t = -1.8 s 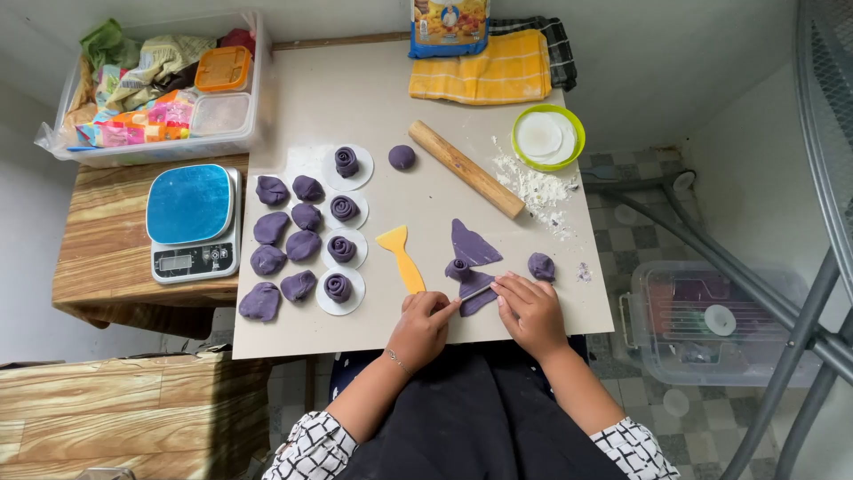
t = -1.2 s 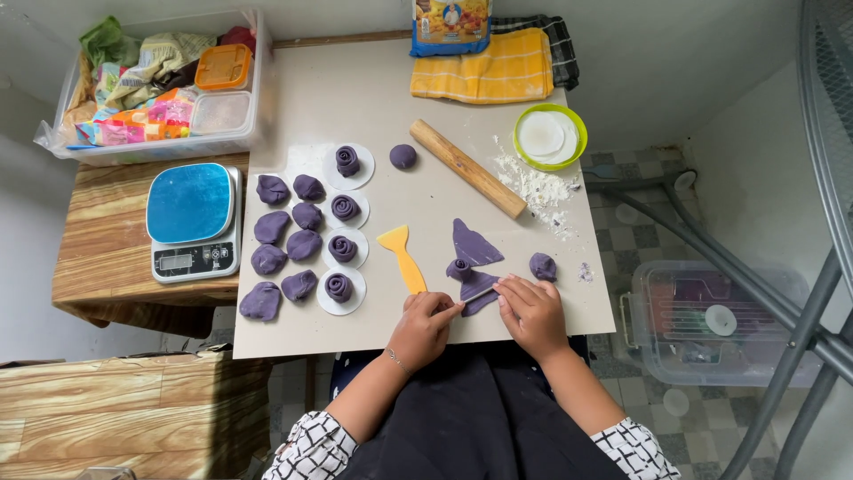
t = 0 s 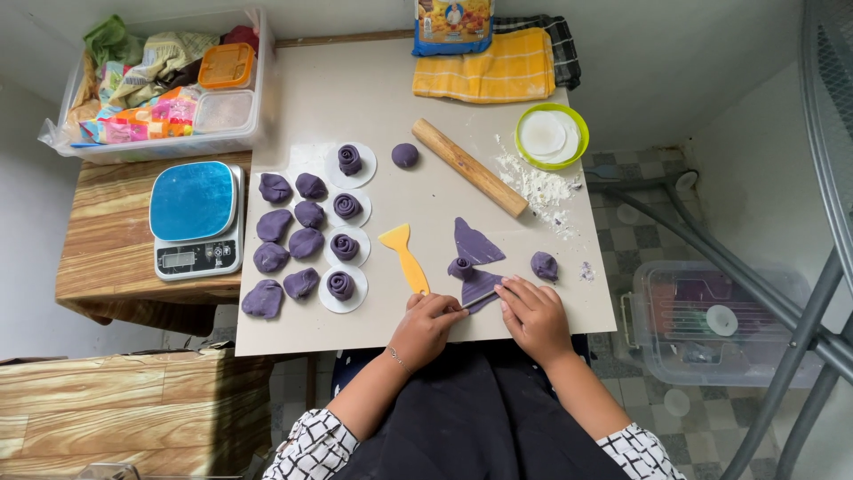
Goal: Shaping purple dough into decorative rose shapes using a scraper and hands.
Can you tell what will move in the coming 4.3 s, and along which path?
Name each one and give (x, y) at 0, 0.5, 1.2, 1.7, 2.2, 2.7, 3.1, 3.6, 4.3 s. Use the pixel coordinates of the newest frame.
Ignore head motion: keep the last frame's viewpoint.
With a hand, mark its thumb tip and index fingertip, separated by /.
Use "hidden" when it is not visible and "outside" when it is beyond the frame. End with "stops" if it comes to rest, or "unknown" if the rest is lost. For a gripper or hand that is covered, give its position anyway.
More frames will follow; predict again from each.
thin metal chopstick: (496, 292) (498, 294) (499, 296) (499, 296) (500, 295) (502, 300) (507, 306) (538, 301) (558, 257)
left hand: (453, 314)/(465, 317) (450, 315)/(463, 311) (454, 317)/(465, 317) (446, 315)/(455, 315) (453, 319)/(456, 322) (455, 324)/(459, 322) (454, 329)/(462, 328) (462, 325)/(470, 310) (467, 340)/(478, 312)
right hand: (503, 302)/(495, 288) (507, 306)/(498, 289) (510, 305)/(501, 293) (509, 307)/(501, 295) (509, 305)/(500, 293) (514, 312)/(505, 299) (517, 305)/(510, 298) (557, 303)/(547, 304) (592, 287)/(585, 276)

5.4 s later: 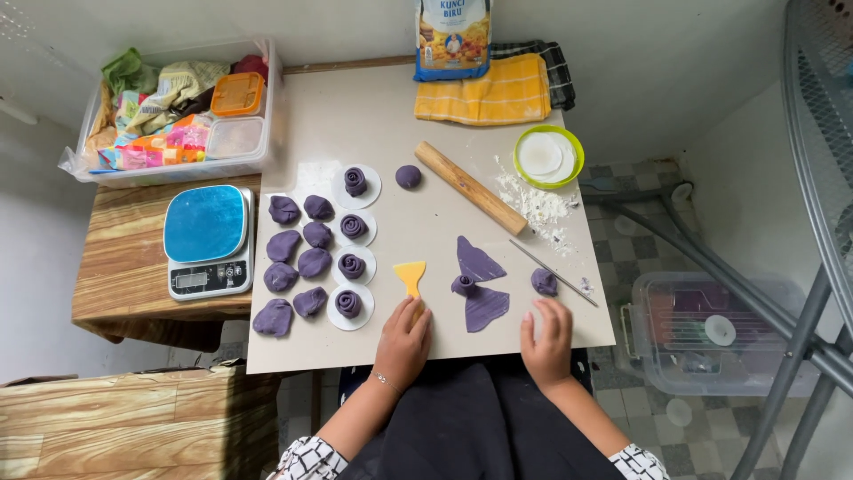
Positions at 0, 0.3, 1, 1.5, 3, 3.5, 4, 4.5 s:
yellow plastic scraper: (413, 289) (405, 294) (473, 315) (554, 332) (492, 334) (506, 324) stops
left hand: (428, 324)/(429, 312) (403, 318)/(401, 298) (480, 331)/(470, 326) (465, 334)/(474, 323) (468, 336)/(464, 309) (469, 333)/(462, 308) (475, 330)/(463, 306) (477, 326)/(474, 308)
right hand: (531, 313)/(534, 303) (510, 319)/(508, 311) (468, 340)/(459, 331) (572, 346)/(565, 337) (505, 345)/(504, 335) (517, 333)/(516, 324) (507, 334)/(505, 325) (508, 329)/(505, 320)

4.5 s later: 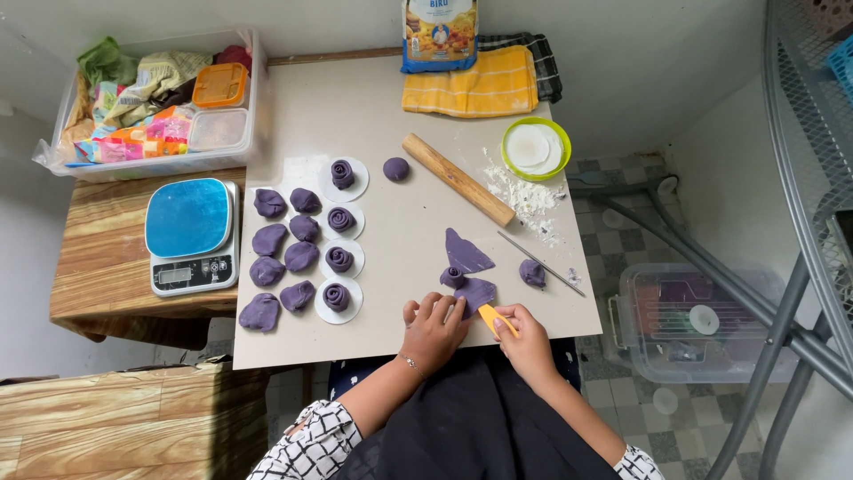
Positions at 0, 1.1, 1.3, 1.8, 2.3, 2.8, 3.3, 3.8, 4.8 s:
yellow plastic scraper: (492, 317) hidden hidden (460, 312) stops
flat purple dough petal: (476, 293) (472, 293) (469, 296) (469, 292) (464, 285) (462, 282) (458, 279) (456, 281) hidden
left hand: (467, 317)/(463, 299) (458, 304)/(463, 298) (459, 306)/(462, 300) (455, 300)/(449, 289) (449, 293)/(442, 281) (447, 292)/(441, 278) (444, 293)/(442, 277) (443, 289)/(446, 271) (437, 277)/(435, 266)
right hand: (497, 320)/(495, 311) (483, 308)/(477, 296) (476, 308)/(474, 293) (480, 285)/(483, 274) (475, 276)/(477, 263) (472, 273)/(474, 259) (467, 268)/(465, 253) (462, 265)/(463, 259) (449, 288)/(447, 261)

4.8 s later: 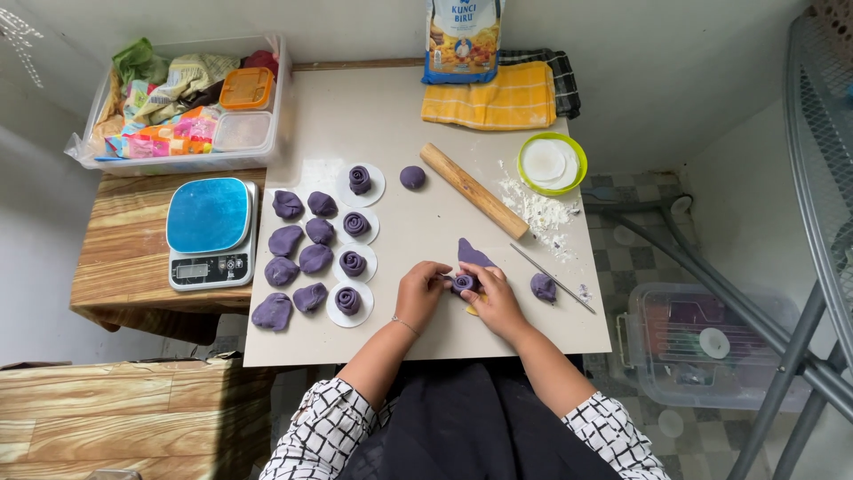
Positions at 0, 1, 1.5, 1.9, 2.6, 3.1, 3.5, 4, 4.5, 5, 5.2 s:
yellow plastic scraper: (473, 311) (473, 311) (473, 311) (473, 311) (473, 311) (473, 311) (473, 311) (473, 311) (518, 309) (509, 288) (515, 287)
left hand: (450, 282)/(449, 270) (476, 332)/(447, 283) (466, 322)/(438, 273) (461, 318)/(441, 267) (461, 317)/(450, 262) (456, 287)/(455, 258) (458, 287)/(461, 265) (461, 288)/(461, 263) stops
right hand: (461, 293)/(461, 267) (462, 292)/(464, 267) (463, 293)/(465, 266) (462, 292)/(469, 268) (463, 292)/(474, 268) (471, 288)/(476, 273) (473, 285)/(474, 278) (478, 279)/(475, 274) (477, 293)/(477, 276) (496, 296)/(498, 283) (523, 312)/(526, 305)

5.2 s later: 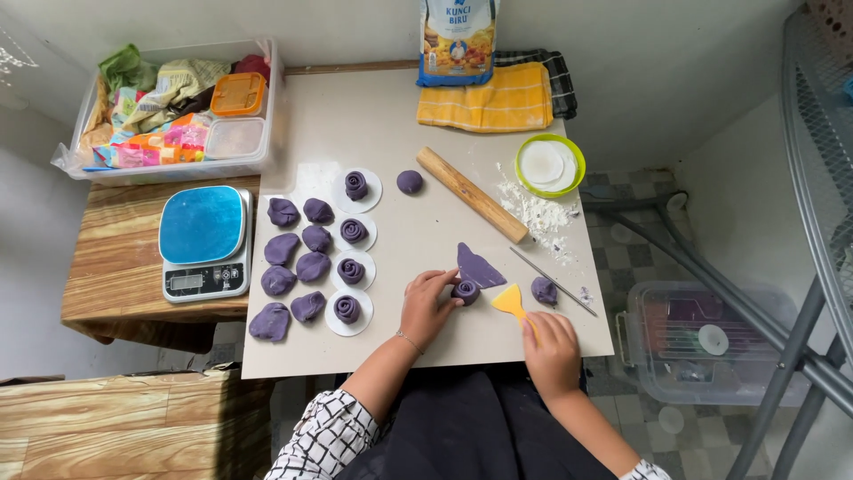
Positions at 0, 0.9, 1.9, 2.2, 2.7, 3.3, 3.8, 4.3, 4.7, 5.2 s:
yellow plastic scraper: (520, 313) (544, 314) (519, 276) (508, 266) (501, 259) (497, 257) (507, 262) (507, 263) (513, 274) (501, 268)
left hand: (462, 302)/(457, 272) (450, 282)/(454, 268) (452, 272)/(464, 264) (451, 271)/(463, 264) (451, 271)/(463, 265) (462, 257)/(462, 237) (462, 257)/(465, 252) (466, 261)/(467, 253) (467, 265)/(471, 257) (467, 265)/(469, 263)
right hand: (523, 320)/(526, 314) (567, 328)/(566, 315) (540, 275)/(537, 266) (530, 260)/(524, 254) (510, 252)/(507, 245) (509, 250)/(505, 242) (519, 252)/(514, 246) (515, 251)/(512, 244) (531, 266)/(529, 260) (524, 273)/(530, 274)

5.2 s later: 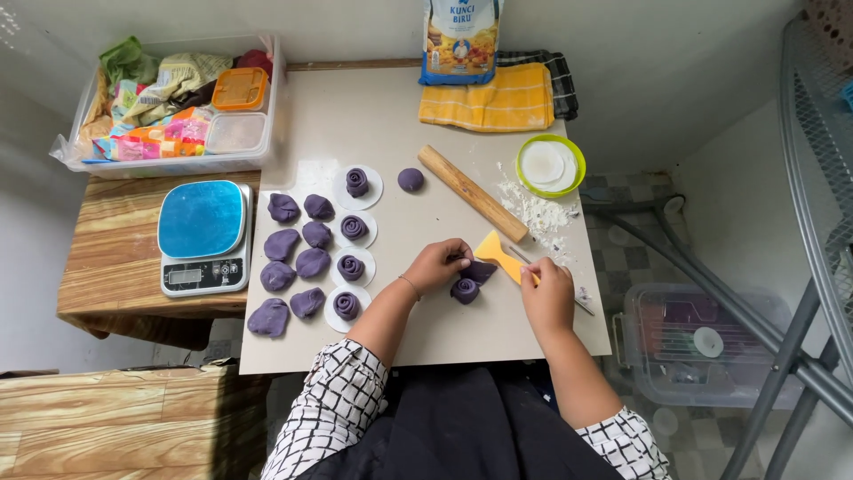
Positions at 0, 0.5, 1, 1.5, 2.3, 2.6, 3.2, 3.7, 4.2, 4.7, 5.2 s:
left hand: (468, 262)/(470, 261) (467, 263)/(469, 262) (464, 265)/(466, 259) (462, 265)/(463, 262) (453, 270)/(454, 263) (447, 274)/(450, 265) (453, 295)/(453, 287) (449, 299)/(446, 296) (455, 300)/(451, 299) (456, 298)/(451, 299) (456, 295)/(452, 283)
right hand: (525, 271)/(531, 272) (483, 278)/(476, 258) (483, 278)/(481, 272) (488, 270)/(479, 261) (488, 281)/(475, 273) (490, 288)/(483, 279) (474, 299)/(484, 294) (472, 301)/(485, 308) (468, 300)/(478, 309) stops

